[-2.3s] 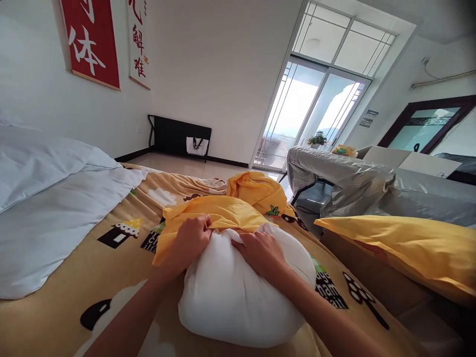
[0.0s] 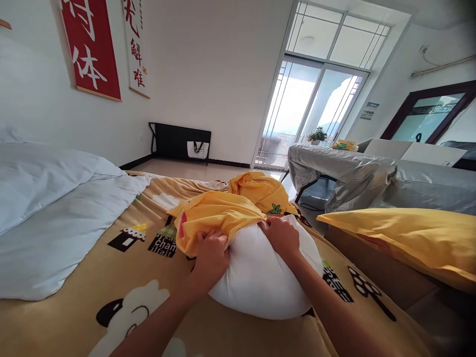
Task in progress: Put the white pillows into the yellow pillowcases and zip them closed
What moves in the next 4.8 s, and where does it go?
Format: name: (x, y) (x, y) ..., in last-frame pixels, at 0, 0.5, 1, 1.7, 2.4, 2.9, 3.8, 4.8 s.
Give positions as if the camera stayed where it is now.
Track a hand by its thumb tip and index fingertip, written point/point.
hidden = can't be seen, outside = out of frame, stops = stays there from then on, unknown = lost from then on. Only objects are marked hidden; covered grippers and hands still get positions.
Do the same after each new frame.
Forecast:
white pillow: (262, 270) (269, 270) (283, 254) (297, 266) (299, 268) (301, 252) (295, 263) (304, 270)
yellow rabbit-print pillowcase: (217, 218) (214, 217) (212, 218) (237, 204) (231, 210) (228, 209) (231, 215) (221, 229)
left hand: (224, 245)/(229, 248) (222, 243)/(223, 246) (220, 247)/(223, 248) (228, 240)/(235, 236) (226, 250)/(231, 245) (230, 243)/(229, 250) (230, 254)/(228, 257) (252, 289)/(259, 274)
right hand: (262, 220)/(266, 229) (284, 251)/(291, 229) (220, 266)/(221, 246) (270, 246)/(274, 220) (238, 280)/(236, 257) (237, 251)/(234, 238) (278, 282)/(268, 266) (277, 315)/(262, 297)

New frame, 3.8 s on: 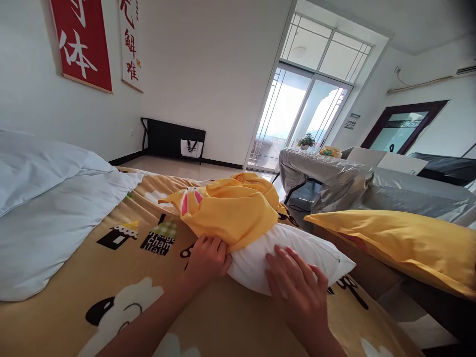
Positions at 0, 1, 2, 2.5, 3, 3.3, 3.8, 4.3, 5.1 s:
white pillow: (286, 258) (294, 264) (226, 288) (223, 297) (225, 320) (223, 334) (207, 289) (209, 285) (214, 280)
yellow rabbit-print pillowcase: (227, 213) (218, 226) (195, 210) (195, 214) (183, 216) (181, 217) (200, 214) (186, 234) (156, 258)
left hand: (225, 250)/(223, 253) (247, 281)/(253, 267) (223, 247)/(223, 246) (187, 231)/(181, 233) (199, 248)/(208, 238) (192, 244)/(199, 234) (209, 231)/(201, 233) (194, 254)/(201, 245) (212, 275)/(212, 286)
right hand: (270, 275)/(261, 260) (268, 305)/(255, 289) (188, 354)/(203, 350) outside/(204, 356) outside (235, 337)/(218, 282) (210, 257)/(213, 254) (183, 232)/(186, 224) unknown

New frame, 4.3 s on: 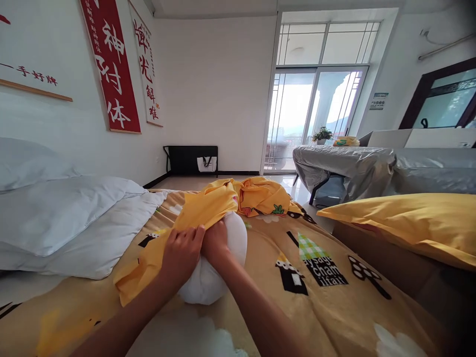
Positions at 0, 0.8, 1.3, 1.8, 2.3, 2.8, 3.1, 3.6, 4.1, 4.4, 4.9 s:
white pillow: (212, 263) (212, 256) (213, 251) (218, 243) (226, 231) (237, 213) (259, 255) (261, 272) (236, 210) (224, 200) (224, 219)
yellow rabbit-print pillowcase: (190, 223) (170, 236) (171, 228) (186, 205) (183, 188) (268, 147) (251, 236) (235, 235) (240, 239) (226, 250) (221, 257)
left hand: (195, 236)/(201, 231) (205, 246)/(207, 254) (186, 245)/(191, 243) (212, 242)/(217, 243) (216, 192)/(227, 202) (163, 188)/(170, 179) (204, 245)/(215, 246) (216, 270)/(224, 272) (176, 203)/(178, 203) (158, 184)/(159, 187) (158, 219)/(163, 218)

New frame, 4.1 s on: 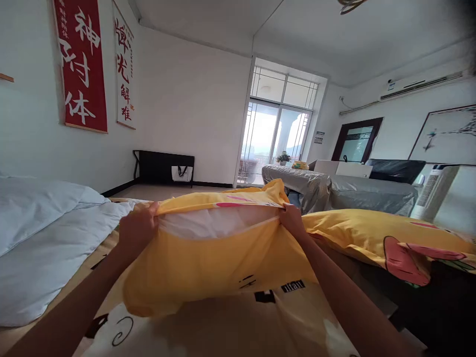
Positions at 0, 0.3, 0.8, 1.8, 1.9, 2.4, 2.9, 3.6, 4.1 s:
white pillow: (216, 223) (206, 213) (204, 233) hidden hidden (190, 256) (195, 247) (187, 254) hidden
yellow rabbit-print pillowcase: (219, 253) (206, 266) (200, 273) (199, 246) (200, 242) (201, 222) (202, 219) (204, 224) (199, 244)
left hand: (154, 216)/(156, 216) (136, 194)/(136, 198) (129, 234)/(134, 233) (117, 273)/(125, 275) (119, 269)/(126, 272) (133, 240)/(136, 241) (140, 231)/(140, 232) (123, 244)/(123, 249) (104, 229)/(96, 232)
right hand: (282, 211)/(278, 213) (273, 204)/(269, 210) (266, 230)/(267, 236) (256, 262)/(251, 260) (256, 260)/(251, 258) (249, 249)/(250, 253) (250, 244)/(249, 246) (279, 207)/(291, 197) (290, 203)/(294, 211)

